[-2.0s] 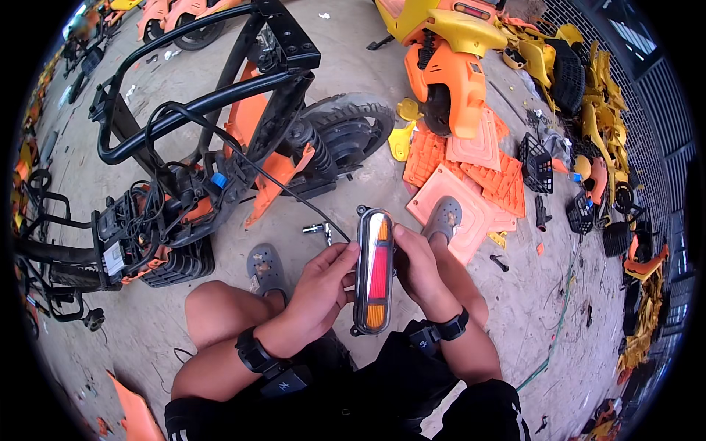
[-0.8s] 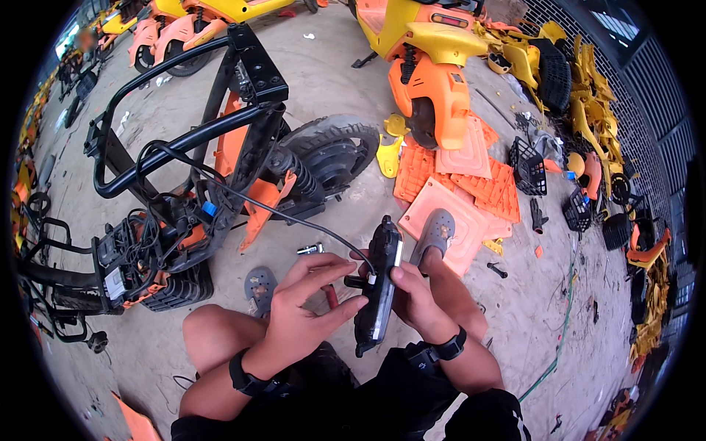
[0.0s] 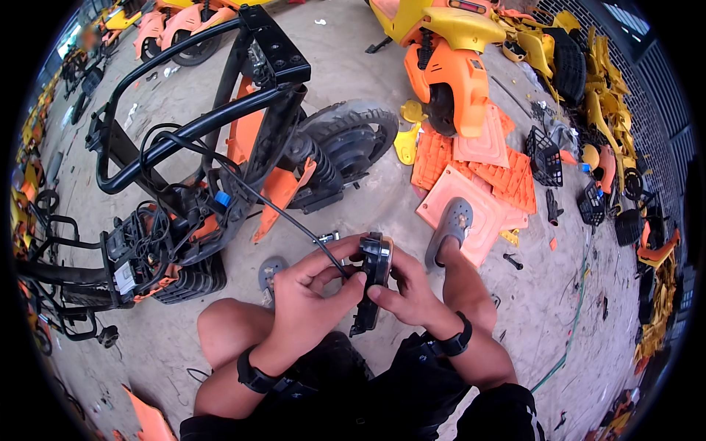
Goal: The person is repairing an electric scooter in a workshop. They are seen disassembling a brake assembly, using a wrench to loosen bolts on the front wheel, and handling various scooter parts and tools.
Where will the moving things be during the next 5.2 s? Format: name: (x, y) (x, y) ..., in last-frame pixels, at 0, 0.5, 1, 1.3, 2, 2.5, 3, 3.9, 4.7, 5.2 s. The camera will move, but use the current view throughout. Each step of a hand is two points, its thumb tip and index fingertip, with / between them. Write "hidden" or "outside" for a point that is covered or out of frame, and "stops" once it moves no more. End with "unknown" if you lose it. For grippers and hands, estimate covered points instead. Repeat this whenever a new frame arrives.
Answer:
black tail light with red and amber lens and cable: (372, 281) (366, 282) (363, 284) (358, 285) (358, 286) (356, 284) (364, 293) (349, 275) (347, 278) (341, 280)
small metal socket tool: hidden hidden hidden hidden hidden hidden hidden (403, 275) (380, 273) (371, 270)
left hand: (361, 279)/(361, 243) (354, 273)/(356, 240) (348, 268)/(349, 238) (350, 268)/(349, 238) (347, 273)/(347, 239) (341, 273)/(343, 245) (365, 280)/(356, 233) (355, 269)/(333, 225) (350, 266)/(333, 230) (343, 264)/(326, 231)
right hand: (368, 290)/(362, 251) (361, 289)/(356, 249) (358, 287)/(357, 269) (355, 287)/(356, 272) (354, 289)/(357, 276) (350, 290)/(354, 276) (372, 279)/(335, 267) (371, 269)/(375, 255) (365, 262)/(370, 260) (362, 263)/(363, 259)

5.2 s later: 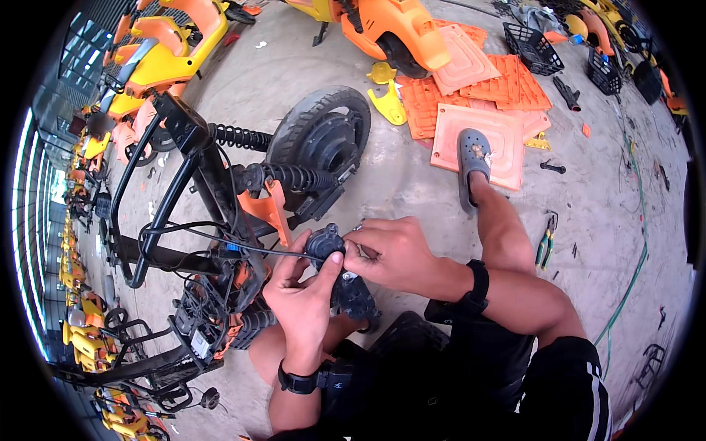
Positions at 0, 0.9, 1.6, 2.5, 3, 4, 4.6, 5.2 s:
black tail light with red and amber lens and cable: (340, 273) (338, 272) (335, 273) (336, 272) (352, 255) (354, 263) stops
small metal socket tool: (365, 252) (366, 253) (383, 244) (382, 233) hidden hidden hidden hidden
left hand: (334, 258)/(308, 235) (336, 256)/(311, 233) (330, 259)/(307, 235) (325, 254)/(302, 233) (299, 243)/(299, 228) (302, 263)/(296, 250) (302, 265)/(295, 259) (297, 267)/(296, 260)
right hand: (353, 249)/(353, 245) (348, 249)/(349, 243) (350, 255)/(351, 245) (350, 245)/(351, 240) (371, 273)/(375, 281) (376, 269)/(375, 278) (379, 277)/(372, 284) (375, 282)/(370, 288)

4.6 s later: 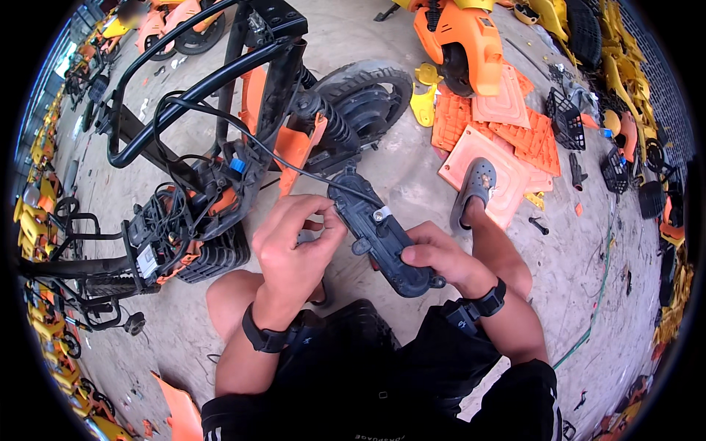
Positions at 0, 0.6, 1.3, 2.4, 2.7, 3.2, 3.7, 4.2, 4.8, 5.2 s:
black tail light with red and amber lens and cable: (378, 235) (374, 232) (375, 233) (370, 239) (372, 236) (378, 226) (376, 227) (374, 225) (405, 200) (398, 210)
left hand: (328, 212)/(326, 202) (320, 212)/(324, 204) (327, 220)/(326, 210) (316, 229)/(319, 223) (315, 220)/(320, 220) (338, 212)/(339, 200) (333, 211)/(334, 212) (326, 206)/(331, 207) (281, 193)/(290, 196) (309, 200)/(325, 197)
right hand: (397, 253)/(380, 258) (392, 256)/(377, 261) (392, 258)/(379, 264) (394, 264)/(375, 263) (392, 267)/(391, 267) (391, 259)/(407, 262) (391, 257)/(397, 260) (390, 249)/(382, 257) (420, 220)/(404, 237) (414, 228)/(400, 242)

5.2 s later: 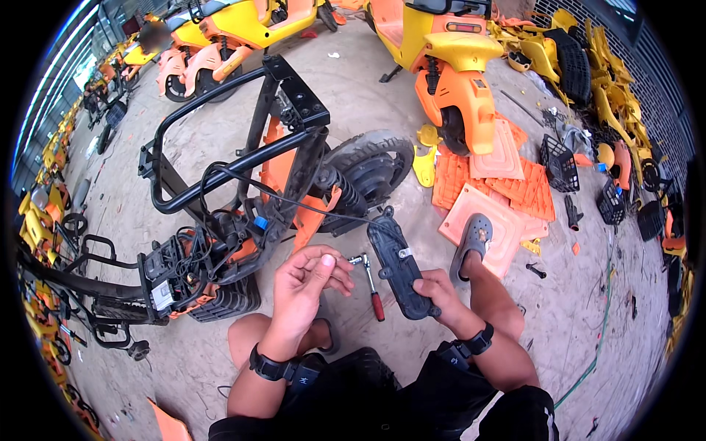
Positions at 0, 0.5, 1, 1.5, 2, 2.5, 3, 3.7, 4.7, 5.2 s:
black tail light with red and amber lens and cable: (399, 266) (398, 270) (385, 271) (381, 262) (387, 275) (387, 280) (384, 285) (389, 288) stops
left hand: (328, 258)/(340, 255) (331, 262)/(336, 257) (373, 272)/(359, 251) (384, 274)/(360, 246) (399, 282)/(371, 246) (407, 289)/(385, 247) (403, 292)/(374, 244) (366, 262)/(370, 251) (361, 267)/(363, 256) (359, 274)/(359, 262)
right hand: (413, 280)/(401, 292) (410, 286)/(401, 296) (398, 284)/(391, 297) (403, 276)/(398, 289) (436, 257)/(427, 249) (435, 241)/(427, 237) (414, 255)/(401, 256) (402, 254)/(390, 277) (397, 254)/(376, 271) (395, 255)/(378, 275)

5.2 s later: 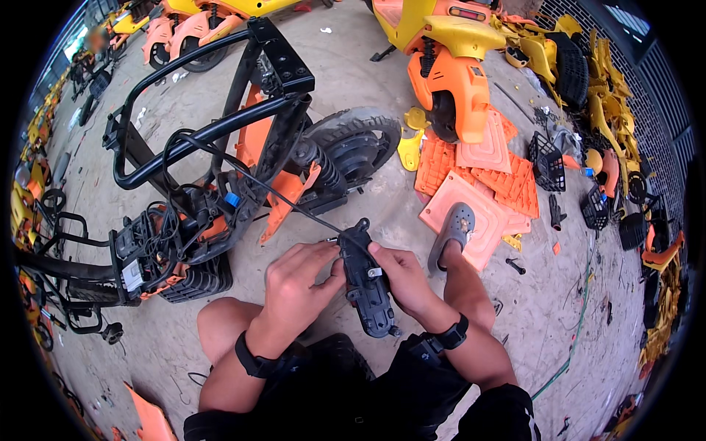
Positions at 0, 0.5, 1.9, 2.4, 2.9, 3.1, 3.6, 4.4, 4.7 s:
black tail light with red and amber lens and cable: (366, 280) (361, 282) (358, 281) (346, 280) (346, 283) (346, 286) (352, 289) (360, 291) (354, 288)
left hand: (336, 262)/(335, 250) (334, 262)/(333, 254) (331, 264)/(334, 249) (327, 260)/(327, 250) (328, 261)/(326, 250) (328, 263)/(326, 252) (335, 267)/(331, 254) (339, 261)/(335, 259) (337, 266)/(331, 266)
right hand: (375, 243)/(356, 263) (371, 247)/(364, 274) (373, 245)/(362, 271) (365, 255)/(359, 274) (351, 268)/(360, 279) (351, 268)/(360, 279) (358, 269)/(374, 282) (362, 269)/(366, 277) (354, 275)/(362, 279)

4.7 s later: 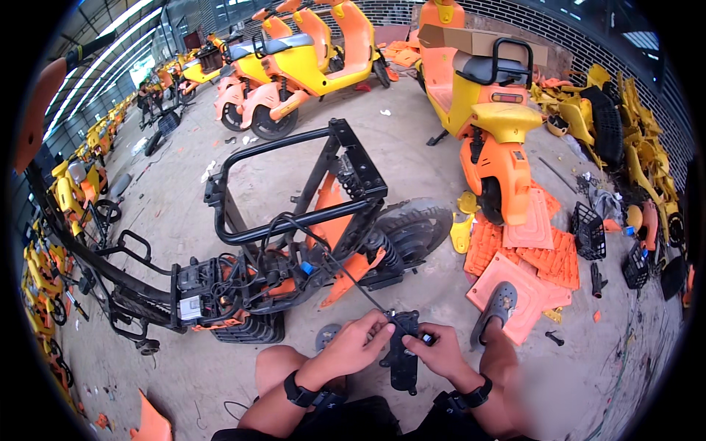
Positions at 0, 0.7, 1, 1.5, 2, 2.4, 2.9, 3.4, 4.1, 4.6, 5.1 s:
black tail light with red and amber lens and cable: (403, 351) (400, 356) (400, 356) (398, 359) (409, 366) (418, 358) (417, 356) (414, 357) (408, 349) (404, 360) (406, 332)
small metal socket tool: (428, 338) (424, 346) (425, 345) (424, 346) (429, 349) hidden hidden hidden (430, 344) (440, 319) hidden
left hand: (392, 331)/(386, 332) (380, 346)/(378, 340) (384, 347)/(378, 345) (382, 346)/(372, 344) (376, 360)/(375, 361) (380, 350)/(387, 349) (372, 338)/(380, 343) (384, 337)/(386, 337) (402, 323)/(402, 310) (424, 356)/(405, 316) (417, 340)/(405, 317)
right hand: (404, 341)/(410, 345) (400, 350)/(412, 346) (401, 351)/(414, 351) (398, 352)/(408, 349) (407, 349)/(411, 354) (416, 337)/(409, 343) (414, 336)/(412, 346) (413, 338)/(412, 347) (432, 327)/(411, 333) (438, 318)/(432, 306) (427, 322)/(420, 313)

